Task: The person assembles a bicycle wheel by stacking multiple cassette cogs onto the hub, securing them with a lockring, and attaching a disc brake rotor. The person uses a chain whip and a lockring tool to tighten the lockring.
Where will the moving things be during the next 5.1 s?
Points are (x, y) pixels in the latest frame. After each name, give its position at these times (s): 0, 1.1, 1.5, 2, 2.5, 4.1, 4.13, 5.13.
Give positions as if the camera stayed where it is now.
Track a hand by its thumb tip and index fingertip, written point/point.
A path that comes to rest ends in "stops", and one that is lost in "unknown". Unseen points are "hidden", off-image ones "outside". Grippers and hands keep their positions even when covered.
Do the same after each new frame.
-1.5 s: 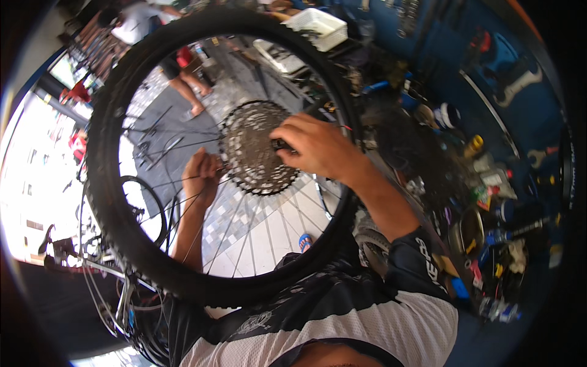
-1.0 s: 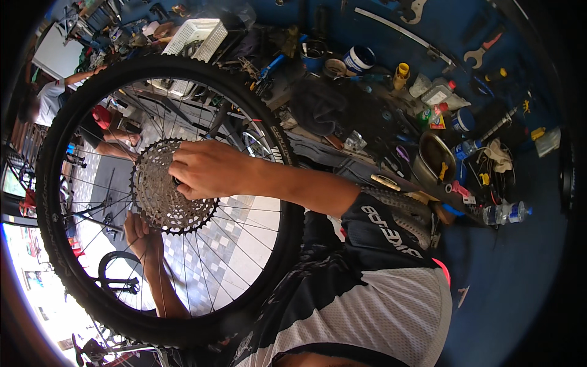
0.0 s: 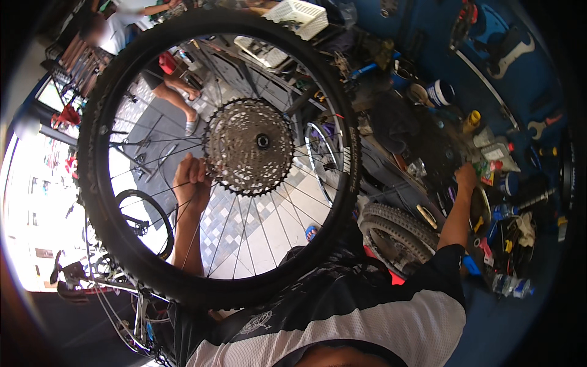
cassette lockring socket tool: hidden (388, 100) (273, 140) (269, 140) (269, 141) (269, 145) (268, 143) (268, 138)
right hand: (459, 171)/(463, 167) (395, 107)/(391, 91) (281, 148)/(272, 132) (276, 148)/(267, 132) (275, 148)/(265, 133) (274, 154)/(267, 137) (273, 153)/(267, 136) (267, 147)/(283, 132)

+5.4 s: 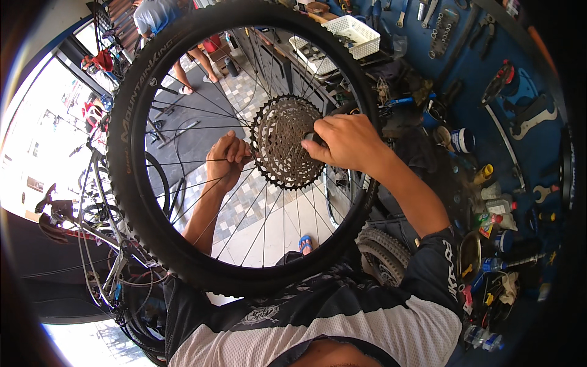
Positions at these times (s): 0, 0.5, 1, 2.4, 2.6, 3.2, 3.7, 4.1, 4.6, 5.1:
cassette lockring socket tool: (314, 139) (313, 139) (314, 138) (282, 138) (284, 137) (288, 139) (301, 140) (305, 142) (308, 145) (316, 144)
dark grey rag: (418, 151) (418, 151) (418, 151) (422, 154) (458, 154) (454, 181) stops
adjustable wrench with brown handle: hidden hidden hidden (435, 182) (435, 182) (435, 182) (417, 168) (445, 147) (377, 128) (355, 125)
left hand: (230, 131)/(226, 158) (229, 130)/(226, 157) (231, 128)/(228, 155) (216, 131)/(212, 150) (213, 130)/(211, 151) (218, 130)/(215, 147) (222, 130)/(219, 154) (226, 132)/(221, 158) stops
right hand: (305, 146)/(327, 137) (305, 151)/(328, 136) (306, 144)/(324, 139) (435, 148)/(438, 147) (473, 148)/(471, 148) (451, 163)/(462, 172) (404, 168)/(410, 158) (422, 133)/(413, 139) (349, 137)/(347, 143) (331, 140)/(333, 146)

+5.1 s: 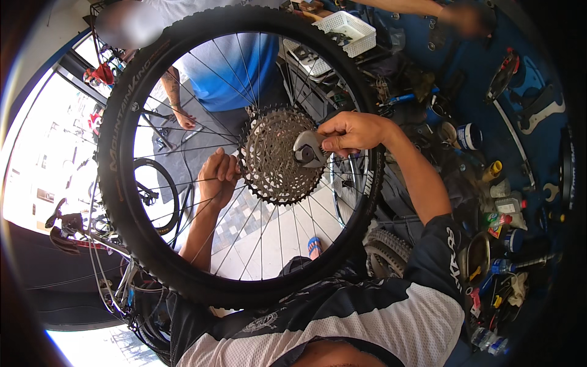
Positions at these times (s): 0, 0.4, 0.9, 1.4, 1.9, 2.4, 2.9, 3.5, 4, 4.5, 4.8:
cassette lockring socket tool: (306, 154) (308, 153) (308, 152) (307, 153) (308, 156) (310, 156) (309, 152) (311, 148) (317, 153) (320, 145) (330, 143)
adjustable wrench with brown handle: (336, 140) (336, 139) (333, 137) (329, 177) (333, 186) (321, 197) (314, 196) (312, 198) (333, 196) hidden hidden
left hand: (219, 147)/(215, 176) (219, 146)/(215, 175) (218, 144)/(216, 172) (217, 144)/(216, 172) (189, 147)/(199, 185) (202, 150)/(201, 183) (204, 150)/(201, 181) (203, 147)/(199, 178) (202, 145)/(206, 179) (156, 122)/(129, 116) (148, 115)/(120, 103)
right hand: (321, 151)/(325, 154) (320, 155)/(322, 153) (318, 155)/(313, 152) (316, 162)/(311, 176) (340, 216)/(357, 227) (322, 234)/(333, 246) (322, 226)/(323, 251) (321, 217)/(315, 254) (324, 169)/(324, 174) (309, 144)/(326, 137) (315, 143)/(328, 143)

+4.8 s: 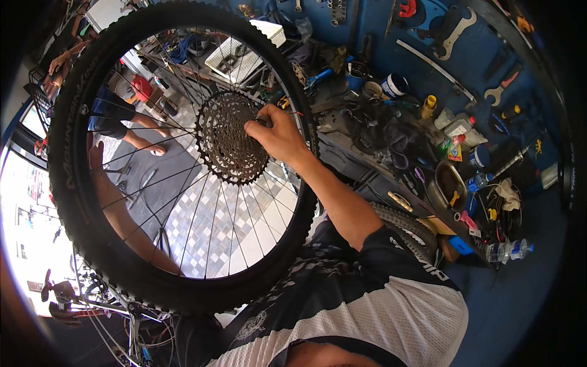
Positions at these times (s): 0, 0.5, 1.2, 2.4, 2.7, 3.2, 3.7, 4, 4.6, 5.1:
bicycle wheel with cassette: (206, 149) (207, 145) (198, 149) (198, 144) (203, 140) (193, 141) (181, 110) (186, 151) (207, 128) (212, 120)
cassette lockring socket tool: (261, 123) (269, 127) (267, 127) (356, 125) hidden hidden hidden hidden hidden hidden
left hand: (108, 137)/(83, 135) (101, 132)/(75, 131) (100, 125)/(70, 125) (108, 90)/(66, 85) (108, 76)/(59, 71) unknown
right hand: (248, 126)/(260, 124) (256, 128)/(269, 125) (263, 140)/(277, 129) (352, 131)/(356, 120) (321, 165)/(326, 166) (315, 152)/(301, 167) (322, 154)/(291, 152) (308, 163)/(283, 176) (323, 151)/(303, 168) (348, 123)/(354, 124)

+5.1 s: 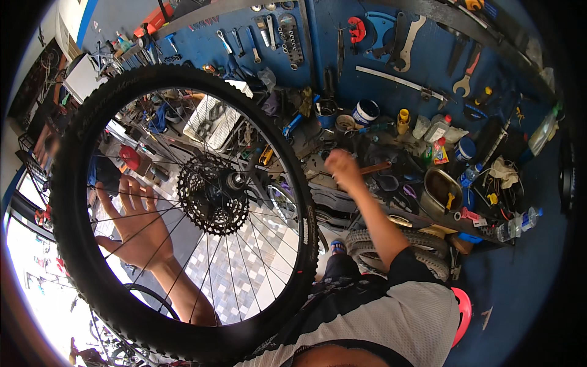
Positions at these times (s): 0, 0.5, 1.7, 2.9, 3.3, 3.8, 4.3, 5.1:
bicycle wheel with cassette: (197, 204) (194, 209) (187, 216) (187, 223) (192, 221) (194, 216) (190, 218) (198, 215)
disc brake rotor: hidden hidden (191, 94) (179, 168) (177, 177) (239, 172) (229, 186) (229, 191)
left hand: (96, 231)/(104, 179) (105, 237)/(107, 189) (131, 180)/(143, 157) (145, 177)/(150, 165) (153, 173)/(155, 163) (133, 189)/(147, 186) (135, 209)/(153, 218) (110, 242)/(120, 219)
right hand: (327, 165)/(333, 163) (337, 57)/(346, 45) (220, 82)/(183, 79) (213, 153)/(212, 152) (180, 197)/(171, 160) (254, 183)/(234, 160) (245, 198)/(224, 178) (334, 149)/(333, 142)

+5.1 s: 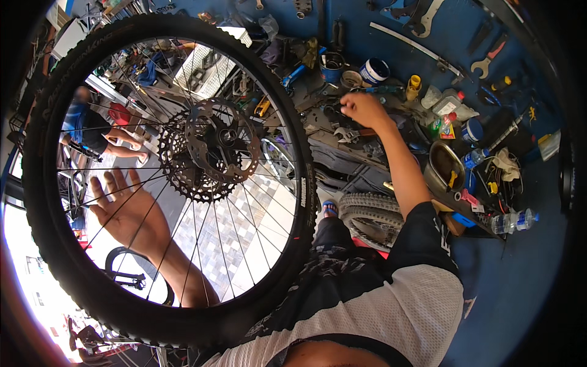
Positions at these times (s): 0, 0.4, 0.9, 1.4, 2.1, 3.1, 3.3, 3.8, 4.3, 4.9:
bicycle wheel with cassette: (185, 168) (192, 159) (197, 156) (197, 159) (199, 152) (182, 159) (175, 164) (169, 168) stops
adjustable wrench with brown handle: (358, 133) (358, 133) (358, 133) (365, 130) (382, 121) (383, 127) stops
small black rotor lockring: hidden hidden hidden hidden hidden (313, 81) (259, 121) (249, 135) stops
left hand: (88, 207)/(97, 179) (98, 204)/(112, 184) (100, 202)/(116, 200) (98, 205)/(115, 203) (101, 196)/(118, 198) (100, 202)/(123, 196) (100, 197)/(125, 191) stops
right hand: (343, 104)/(343, 96) (356, 114)/(355, 110) (372, 120)/(374, 116) (381, 136)/(386, 125) (387, 130)/(396, 119) (309, 87)/(310, 81) (265, 115)/(256, 106) (253, 138)/(233, 122) (251, 144)/(237, 119) (253, 144)/(241, 120)

